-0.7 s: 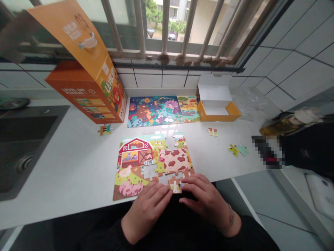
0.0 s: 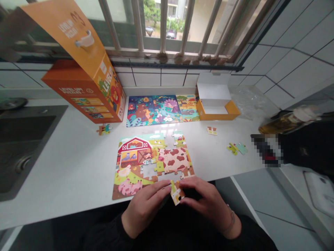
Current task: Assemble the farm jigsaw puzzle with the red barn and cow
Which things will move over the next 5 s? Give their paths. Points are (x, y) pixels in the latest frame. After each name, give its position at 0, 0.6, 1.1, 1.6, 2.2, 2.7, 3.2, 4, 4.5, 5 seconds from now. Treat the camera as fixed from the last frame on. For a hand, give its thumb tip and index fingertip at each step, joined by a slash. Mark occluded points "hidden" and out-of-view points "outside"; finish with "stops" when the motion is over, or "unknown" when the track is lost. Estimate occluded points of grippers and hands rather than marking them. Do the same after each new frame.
cow leg puzzle piece: (177, 193) (177, 183) (178, 186) (176, 183) (160, 192) (159, 185) (160, 184) (166, 181) stops
yellow-green puzzle piece: (232, 149) (232, 149) (232, 149) (232, 149) (232, 149) (232, 149) (232, 149) (232, 147) (193, 165) (175, 172)
left hand: (161, 196)/(171, 189) (173, 187)/(174, 179) (170, 184)/(176, 180) (168, 189)/(173, 191) (165, 198)/(164, 198) (152, 202)/(156, 193) (154, 195)/(160, 185) (160, 193)/(165, 181) stops
right hand: (182, 202)/(181, 186) (182, 195)/(186, 190) (184, 186)/(181, 179) (186, 188)/(182, 188) (168, 204)/(164, 195) (171, 190)/(162, 188) (170, 190)/(162, 186) (229, 150)/(229, 144) (193, 171)/(191, 159) (181, 180)/(174, 165)

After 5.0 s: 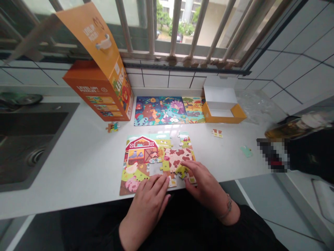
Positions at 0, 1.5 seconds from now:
yellow-green puzzle piece: (182, 171) (182, 144)
right hand: (187, 180)/(181, 164) (179, 150)/(180, 142)

